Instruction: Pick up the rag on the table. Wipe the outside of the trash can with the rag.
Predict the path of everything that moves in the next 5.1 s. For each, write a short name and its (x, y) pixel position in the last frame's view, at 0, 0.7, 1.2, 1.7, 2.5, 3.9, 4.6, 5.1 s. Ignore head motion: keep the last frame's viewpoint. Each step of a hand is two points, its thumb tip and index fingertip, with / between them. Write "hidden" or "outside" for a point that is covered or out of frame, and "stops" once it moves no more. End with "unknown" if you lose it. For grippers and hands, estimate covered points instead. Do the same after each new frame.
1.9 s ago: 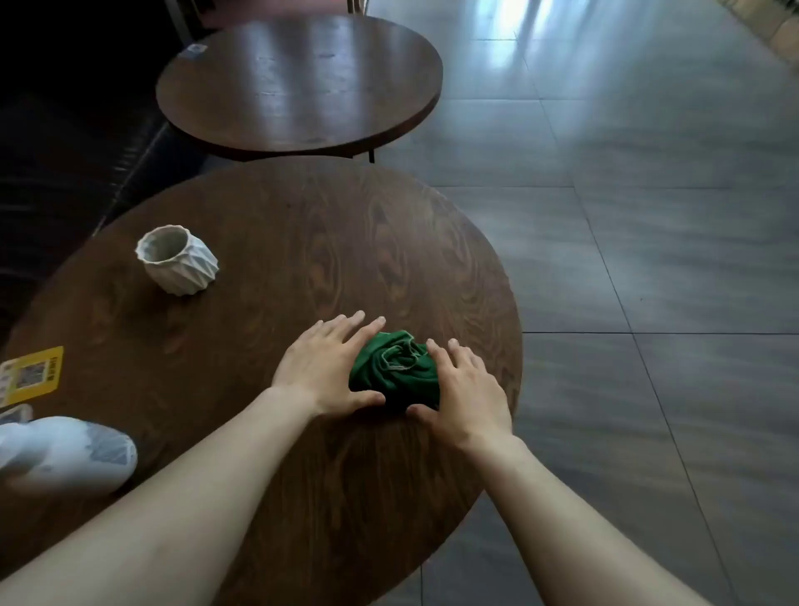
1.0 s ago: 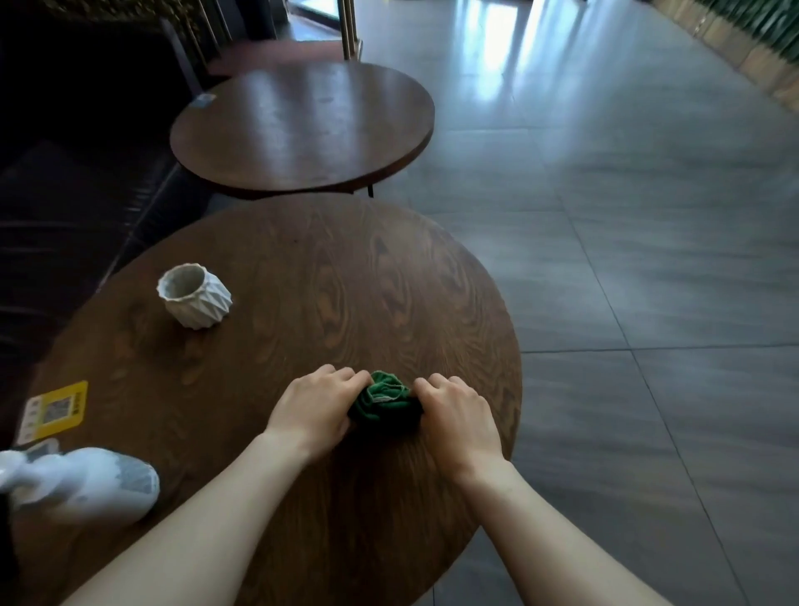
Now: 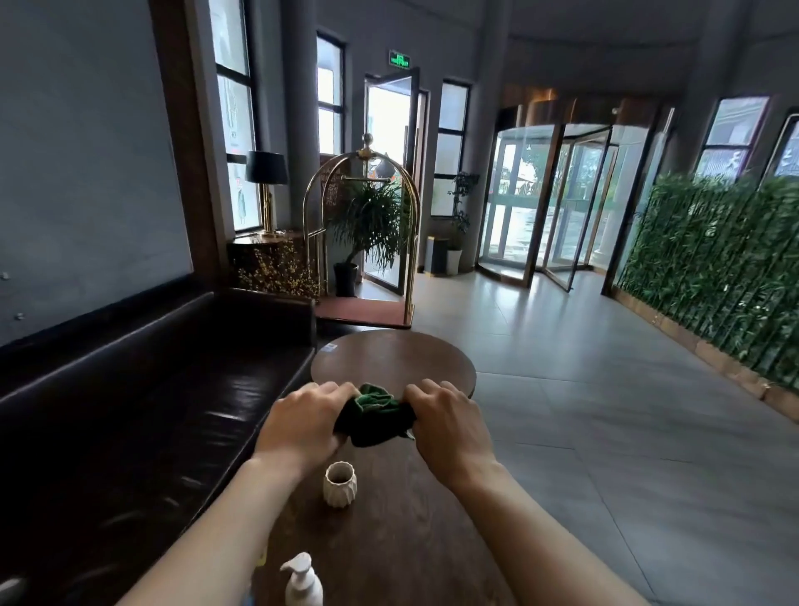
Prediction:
green rag: (375, 416) (392, 477) outside outside outside outside outside outside
left hand: (348, 425)/(362, 393) (350, 490)/(369, 438) outside outside outside outside outside outside
right hand: (417, 414)/(407, 407) (453, 469)/(437, 458) outside outside outside outside outside outside

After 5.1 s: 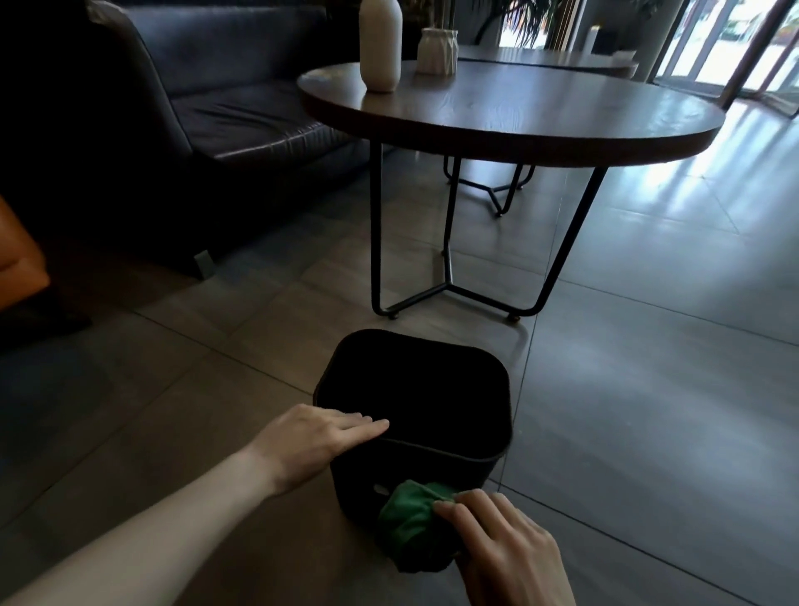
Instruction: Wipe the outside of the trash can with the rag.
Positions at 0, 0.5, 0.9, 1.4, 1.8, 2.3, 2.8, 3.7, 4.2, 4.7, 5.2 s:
green rag: (416, 525) (425, 446) (405, 415) (429, 495) (418, 376) (408, 510) (398, 453) (398, 457) (421, 388) (452, 433) (457, 505)
black trash can: (415, 425) (419, 463) (415, 449) (417, 443) (415, 448) (417, 446) (417, 448) stops
left hand: (341, 427)/(397, 410) (369, 396)/(408, 373) (362, 374)/(398, 354) (366, 368)/(398, 349) (358, 370)/(395, 348) (371, 373)/(401, 358) (370, 372)/(401, 356) (365, 371)/(400, 353) (363, 374)/(399, 355) (365, 376)/(401, 359) (364, 378)/(401, 362)
right hand: (457, 538)/(442, 519) (476, 448)/(453, 421) (403, 458)/(390, 405) (406, 540)/(405, 540) (424, 392)/(418, 376) (416, 534)/(393, 519) (396, 518)/(381, 466) (399, 505)/(391, 462) (429, 407)/(423, 388) (463, 441)/(456, 433) (433, 539)/(435, 539)

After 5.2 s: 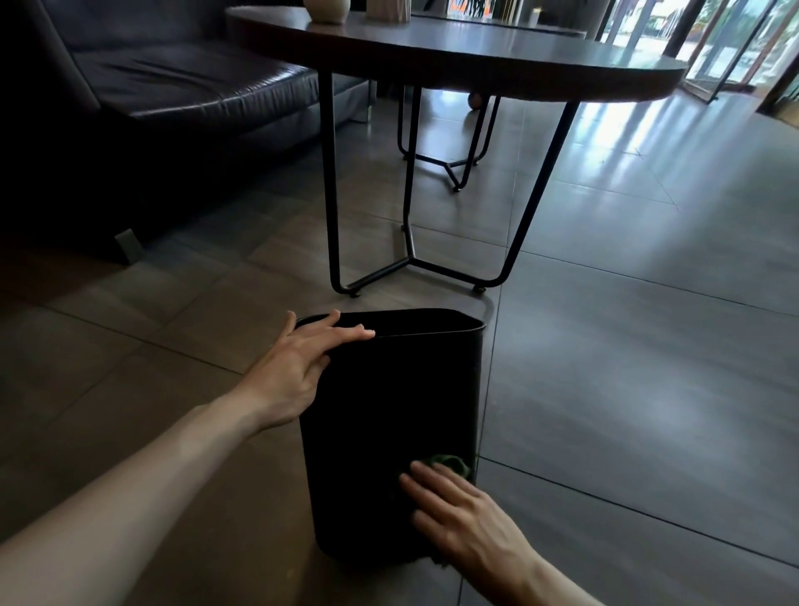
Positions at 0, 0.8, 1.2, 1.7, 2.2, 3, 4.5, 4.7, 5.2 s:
green rag: (443, 481) (507, 391) (498, 395) (451, 353) (377, 409) (393, 495) (392, 348) (383, 427) (391, 377)
black trash can: (392, 431) (374, 445) (377, 442) (393, 442) (369, 444) (367, 443) (372, 453) (369, 450) (366, 449)
left hand: (329, 350)/(371, 327) (290, 369)/(333, 347) (302, 349)/(331, 301) (403, 381)/(406, 308) (337, 353)/(357, 302) (338, 353)/(360, 308) (344, 354)/(366, 307) (335, 356)/(356, 310) (330, 354)/(351, 308)
right hand: (419, 521)/(421, 521) (498, 381)/(467, 352) (459, 372)/(447, 357) (438, 352)/(425, 315) (384, 462)/(357, 439) (393, 530)/(363, 513) (402, 385)/(385, 348) (390, 467)/(358, 441) (403, 412)/(383, 386)

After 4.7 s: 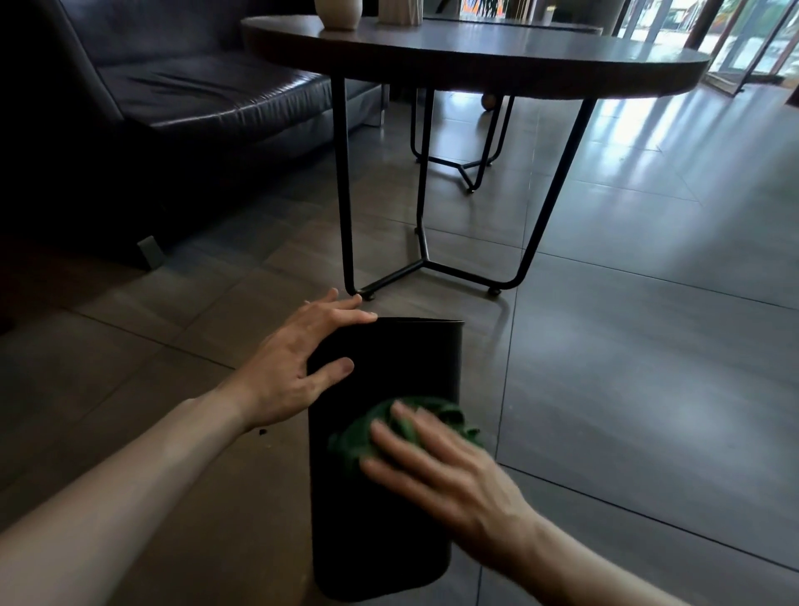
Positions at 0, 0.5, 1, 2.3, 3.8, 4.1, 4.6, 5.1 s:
green rag: (397, 432) (405, 382) (404, 347) (486, 403) (456, 379) (458, 390) (472, 358) (474, 491)
black trash can: (383, 456) (380, 454) (383, 456) (352, 456) (440, 448) stops
left hand: (349, 361)/(370, 314) (344, 359)/(364, 312) (351, 370)/(373, 318) (303, 401)/(330, 347) (388, 431)/(392, 359) stops
right hand: (404, 473)/(372, 447) (417, 418)/(397, 391) (419, 383)/(399, 350) (452, 359)/(433, 353) (459, 428)/(446, 383) (468, 488)/(441, 396) (501, 380)/(480, 347) (473, 527)/(446, 507)

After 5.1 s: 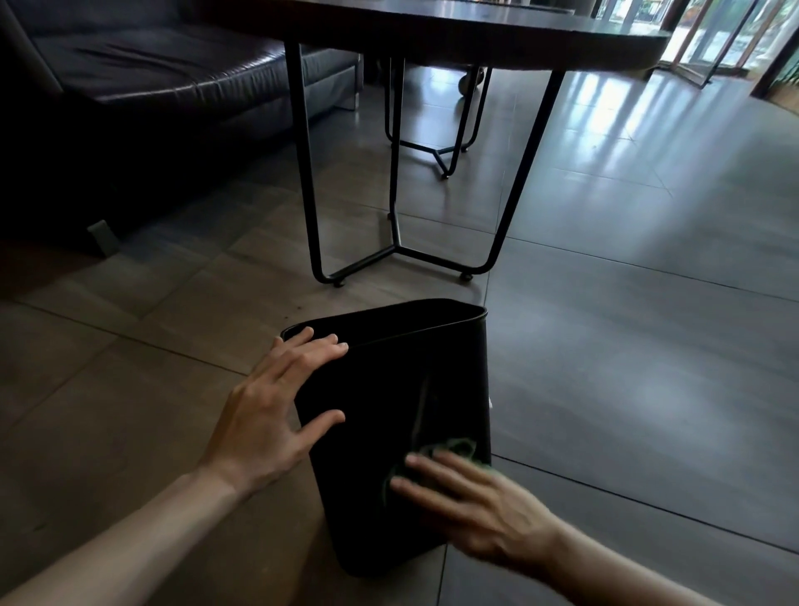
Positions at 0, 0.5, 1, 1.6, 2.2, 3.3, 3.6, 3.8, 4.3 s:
green rag: (431, 472) (427, 492) (421, 447) (422, 436) (577, 367) (538, 432) (454, 330) (384, 359) (356, 476)
black trash can: (393, 431) (396, 429) (391, 431) (390, 430) (405, 442) (416, 457) (406, 467) (404, 469) (398, 454)
left hand: (341, 415)/(343, 343) (344, 420)/(345, 347) (342, 418)/(341, 343) (342, 417)/(341, 344) (340, 433)/(346, 359) (420, 394)/(432, 323) (392, 365)/(410, 313) (386, 361)/(405, 308) (374, 351)/(393, 304)
right hand: (429, 508)/(403, 489) (408, 536)/(385, 521) (417, 481)/(397, 469) (440, 468)/(414, 455) (591, 320)/(554, 287) (446, 343)/(443, 326) (455, 320)/(443, 302) (400, 401)/(394, 348) (390, 509)/(354, 497)

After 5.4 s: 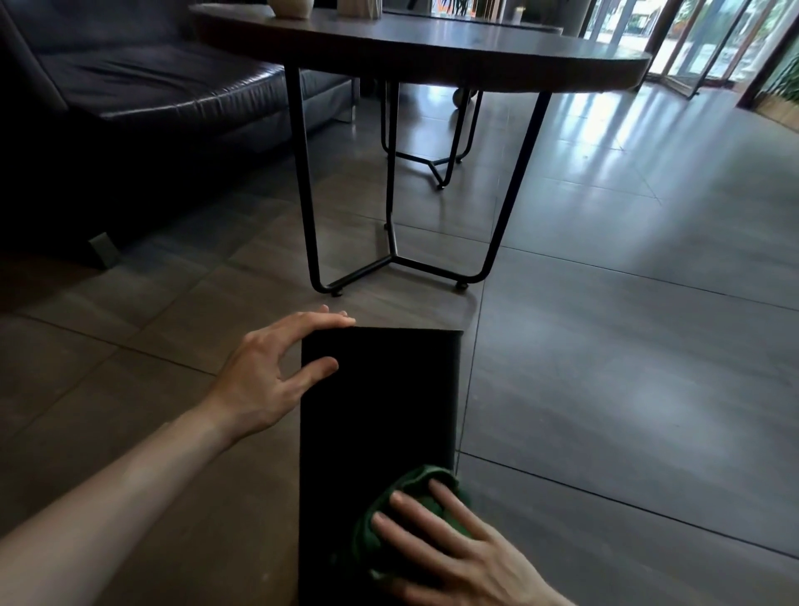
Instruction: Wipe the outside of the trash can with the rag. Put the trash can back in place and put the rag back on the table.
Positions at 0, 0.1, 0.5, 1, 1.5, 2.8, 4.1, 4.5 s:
green rag: (402, 519) (402, 494) (400, 488) (399, 440) (398, 436) (565, 411) (528, 416) (531, 409)
black trash can: (378, 462) (381, 464) (374, 460) (377, 467) (382, 469) (362, 467) (386, 407) (417, 376)
left hand: (336, 364)/(350, 320) (338, 362)/(353, 321) (327, 363)/(341, 321) (332, 369)/(348, 326) (342, 365)/(359, 320) (307, 387)/(327, 349) (290, 350)/(306, 359) (357, 324)/(329, 305)
right hand: (404, 575)/(373, 557) (410, 535)/(380, 522) (360, 558)/(343, 524) (384, 486)/(359, 470) (382, 478)/(359, 461) (580, 372)/(567, 339) (505, 371)/(506, 363) (513, 359)/(526, 350)

